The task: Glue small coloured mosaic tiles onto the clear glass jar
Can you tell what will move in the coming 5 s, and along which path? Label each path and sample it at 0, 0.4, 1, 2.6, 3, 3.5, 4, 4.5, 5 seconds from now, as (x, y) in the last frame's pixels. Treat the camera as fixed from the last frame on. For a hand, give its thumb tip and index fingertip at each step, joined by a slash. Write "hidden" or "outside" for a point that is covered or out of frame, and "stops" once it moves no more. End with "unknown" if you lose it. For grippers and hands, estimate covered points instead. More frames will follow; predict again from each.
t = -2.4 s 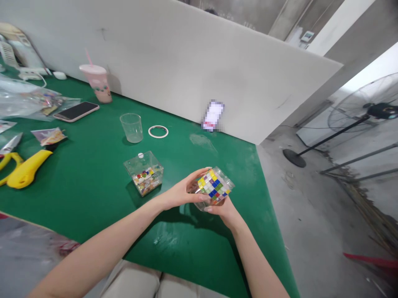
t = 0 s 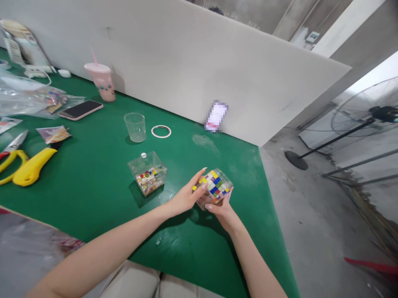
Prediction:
small light green mosaic tile: hidden hidden hidden hidden (186, 227) (196, 254) (214, 288) outside (210, 293)
left hand: (206, 182)/(207, 169) (196, 173)/(209, 177) (201, 177)/(207, 172) (179, 168)/(190, 168) (186, 208)/(204, 203) (195, 219)/(224, 230) (204, 260)/(213, 267) (206, 266)/(208, 279) (206, 254)/(207, 276)
right hand: (205, 207)/(204, 185) (206, 201)/(205, 183) (211, 203)/(206, 185) (215, 207)/(236, 173) (199, 232)/(196, 219) (201, 243)/(195, 240) (216, 262)/(211, 262) (216, 275)/(208, 277) (213, 269)/(209, 272)

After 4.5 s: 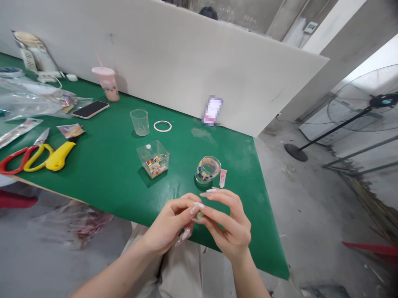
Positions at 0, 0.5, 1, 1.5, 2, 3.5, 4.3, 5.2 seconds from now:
small light green mosaic tile: (200, 214) (199, 211) (197, 208) (196, 206) (199, 212) (198, 208) (197, 202) (197, 202)
left hand: (199, 206)/(201, 220) (199, 202)/(201, 219) (196, 198)/(201, 213) (195, 198)/(202, 207) (198, 203)/(202, 212) (173, 193)/(175, 201) (174, 189)/(175, 197) (191, 182)/(187, 187)
right hand: (206, 214)/(199, 208) (205, 212)/(200, 206) (201, 208)/(198, 204) (198, 206)/(196, 201) (202, 212)/(199, 206) (192, 200)/(200, 211) (220, 186)/(223, 197) (219, 171)/(223, 151)

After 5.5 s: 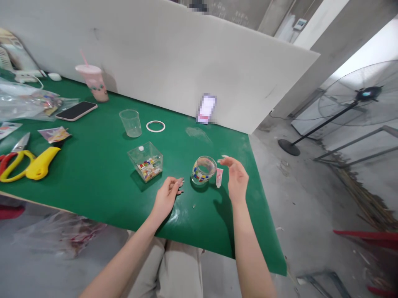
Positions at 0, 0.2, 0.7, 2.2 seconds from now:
left hand: (182, 181)/(179, 185) (180, 179)/(177, 183) (183, 175)/(184, 175) (186, 204)/(192, 202)
right hand: (230, 166)/(225, 159) (222, 177)/(212, 185) (186, 219)/(177, 194) (177, 211)/(163, 214)

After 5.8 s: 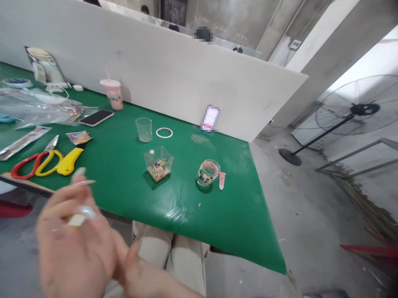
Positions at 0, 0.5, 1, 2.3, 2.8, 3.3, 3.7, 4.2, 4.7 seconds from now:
clear glass jar with mosaic tiles: (208, 174) (208, 174) hidden (216, 174) (216, 172) (216, 175) (218, 179) (218, 183) (221, 183)
small yellow mosaic tile: hidden (135, 216) (184, 206) hidden hidden hidden hidden hidden hidden
right hand: (112, 243)/(100, 224) (208, 207)/(214, 186) unknown

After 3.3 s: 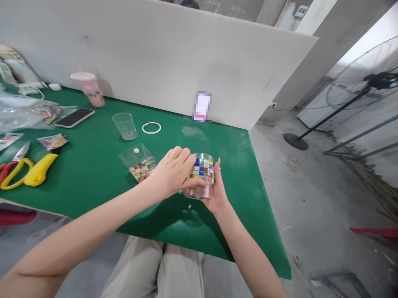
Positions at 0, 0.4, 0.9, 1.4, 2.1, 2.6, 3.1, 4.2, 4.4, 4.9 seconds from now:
clear glass jar with mosaic tiles: (200, 175) (201, 180) (202, 185) (204, 187) (203, 191) (201, 190) (201, 190) (221, 176) stops
left hand: (205, 180)/(191, 168) (206, 194)/(191, 171) (208, 204)/(192, 175) (197, 179)/(187, 149) (207, 198)/(192, 149) (207, 205)/(189, 152) (204, 203)/(188, 150) (193, 219)/(191, 203) (192, 218)/(192, 204) (193, 196)/(185, 193)
right hand: (216, 159)/(193, 164) (218, 160)/(190, 167) (219, 163)/(189, 168) (220, 162)/(189, 168) (217, 165)/(191, 166) (215, 165)/(192, 168) (218, 166)/(194, 170) (243, 158)/(206, 165) (241, 158)/(204, 164) (243, 158)/(207, 162)

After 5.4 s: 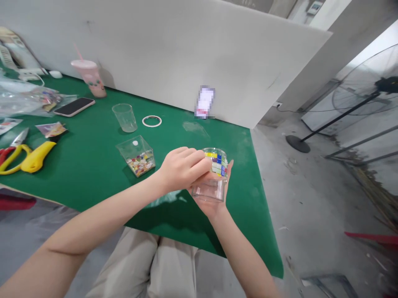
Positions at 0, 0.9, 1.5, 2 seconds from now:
clear glass jar with mosaic tiles: (210, 175) (211, 180) (213, 185) (214, 187)
left hand: (219, 181)/(205, 171) (221, 202)/(197, 173) (219, 192)/(203, 189) (214, 177)/(207, 174)
right hand: (230, 160)/(203, 156) (229, 164)/(203, 160) (230, 165)/(210, 164) (232, 165)/(209, 166)

